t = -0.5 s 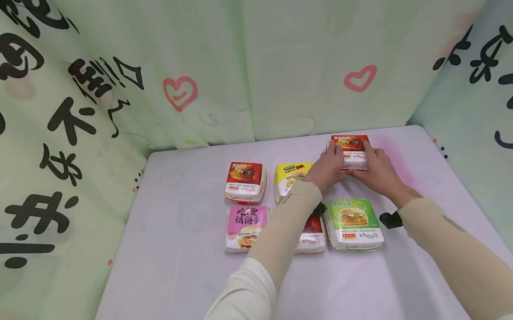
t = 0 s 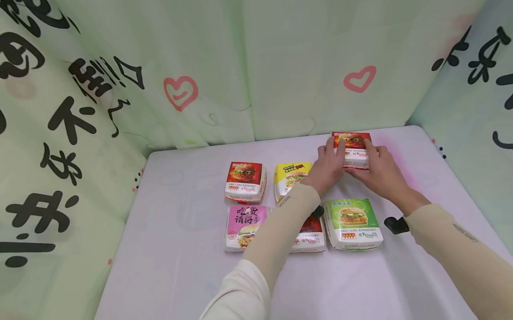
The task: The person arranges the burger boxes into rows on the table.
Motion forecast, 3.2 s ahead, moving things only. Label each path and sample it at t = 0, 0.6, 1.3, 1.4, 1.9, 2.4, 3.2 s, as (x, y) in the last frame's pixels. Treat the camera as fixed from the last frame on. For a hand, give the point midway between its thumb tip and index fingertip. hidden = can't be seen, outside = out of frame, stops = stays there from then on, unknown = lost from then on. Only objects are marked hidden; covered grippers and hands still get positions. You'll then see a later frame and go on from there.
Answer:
red and white burger box: (351, 151) (348, 156) (343, 165) (343, 166) (342, 172) (341, 174) (339, 176)
left hand: (346, 154) (342, 161) (342, 171) (343, 170) (344, 175) (342, 177) (341, 181)
right hand: (360, 156) (359, 163) (352, 170) (352, 171) (350, 175) stops

